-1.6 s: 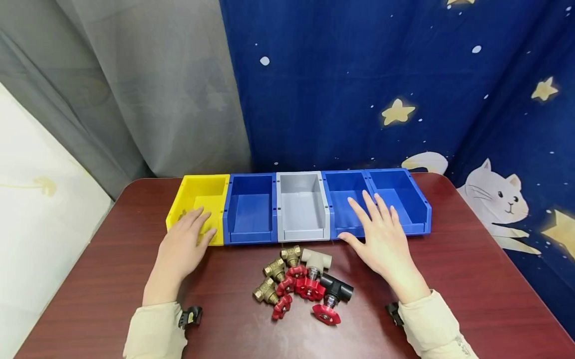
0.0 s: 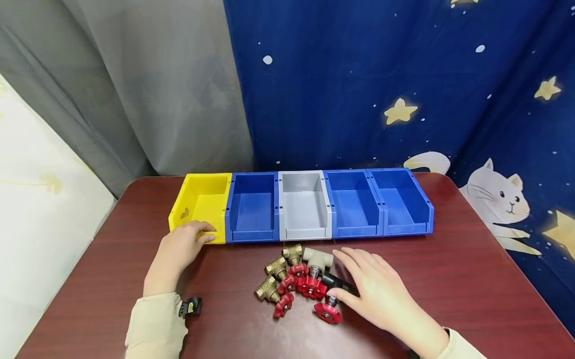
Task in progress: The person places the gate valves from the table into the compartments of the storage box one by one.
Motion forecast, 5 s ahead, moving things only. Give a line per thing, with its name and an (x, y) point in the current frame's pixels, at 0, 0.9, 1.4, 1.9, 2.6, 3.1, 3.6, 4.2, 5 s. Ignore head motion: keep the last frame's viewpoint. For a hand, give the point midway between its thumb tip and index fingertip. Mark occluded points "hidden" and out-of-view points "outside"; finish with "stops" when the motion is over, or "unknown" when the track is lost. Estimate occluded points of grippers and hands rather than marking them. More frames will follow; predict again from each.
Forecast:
black gate valve with red handwheel: (332, 298) (332, 298) (329, 296) (332, 297) (345, 295) (362, 276) (384, 258) (401, 236) (410, 210)
right hand: (327, 271) (317, 298) (316, 295) (319, 295) (330, 294) (347, 274) (369, 256) (387, 234) (398, 210)

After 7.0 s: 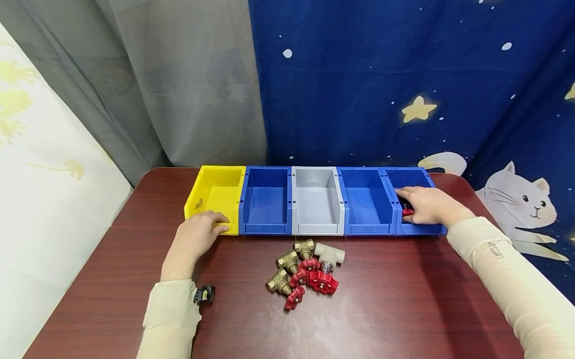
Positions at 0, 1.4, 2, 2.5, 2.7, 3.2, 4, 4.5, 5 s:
right hand: (394, 205) (403, 206) (391, 213) (374, 224) (365, 230) (348, 247) (324, 260) (314, 265) (308, 265)

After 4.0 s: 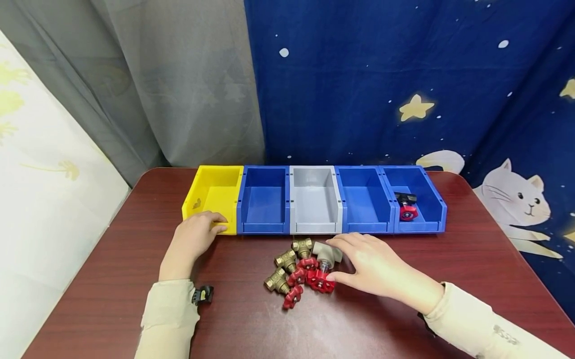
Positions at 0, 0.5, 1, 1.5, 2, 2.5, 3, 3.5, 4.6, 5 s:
white gate valve with red handwheel: (324, 267) (324, 267) (322, 267) (320, 269) (320, 269) (321, 269) (324, 269) (336, 266) (363, 238) (368, 223)
right hand: (322, 259) (312, 264) (307, 264) (307, 266) (308, 264) (310, 264) (311, 265) (322, 261) (348, 235) (354, 221)

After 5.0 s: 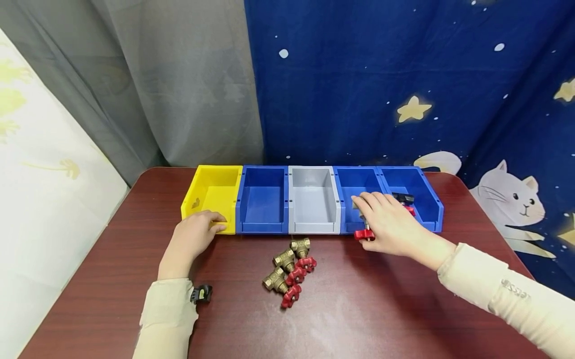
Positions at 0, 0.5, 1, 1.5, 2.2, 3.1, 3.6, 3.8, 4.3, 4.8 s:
white gate valve with red handwheel: (366, 222) (369, 206) (363, 199) (355, 194) (353, 202) (351, 201) (351, 201) (352, 202) (356, 204) (356, 204)
right hand: (352, 220) (354, 205) (351, 199) (343, 194) (343, 200) (342, 202) (342, 201) (342, 201) (343, 199) (346, 202)

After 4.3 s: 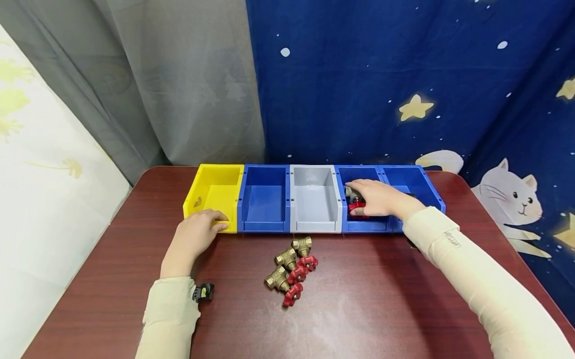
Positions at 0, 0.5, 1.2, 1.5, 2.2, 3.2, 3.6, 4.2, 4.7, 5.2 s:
right hand: (344, 197) (347, 201) (358, 206) (367, 206) (373, 213) (362, 221) (354, 223) (338, 229) (324, 237) (310, 248)

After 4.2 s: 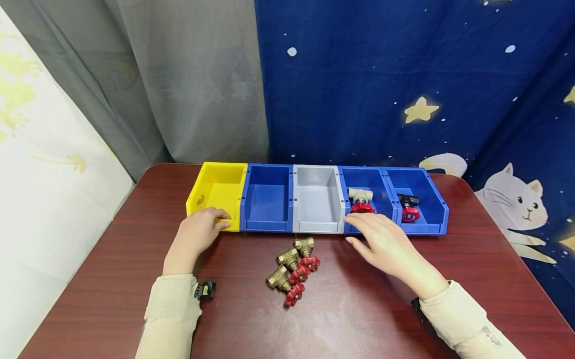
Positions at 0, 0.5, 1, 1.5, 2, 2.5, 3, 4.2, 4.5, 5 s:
brass gate valve with red handwheel: (307, 253) (307, 253) (307, 253) (307, 253) (307, 253) (305, 253) (307, 254) (319, 252) (320, 247) (322, 235)
right hand: (341, 230) (326, 238) (312, 249) (303, 255) (298, 256) (296, 257) (297, 258) (308, 253) (310, 249) (312, 237)

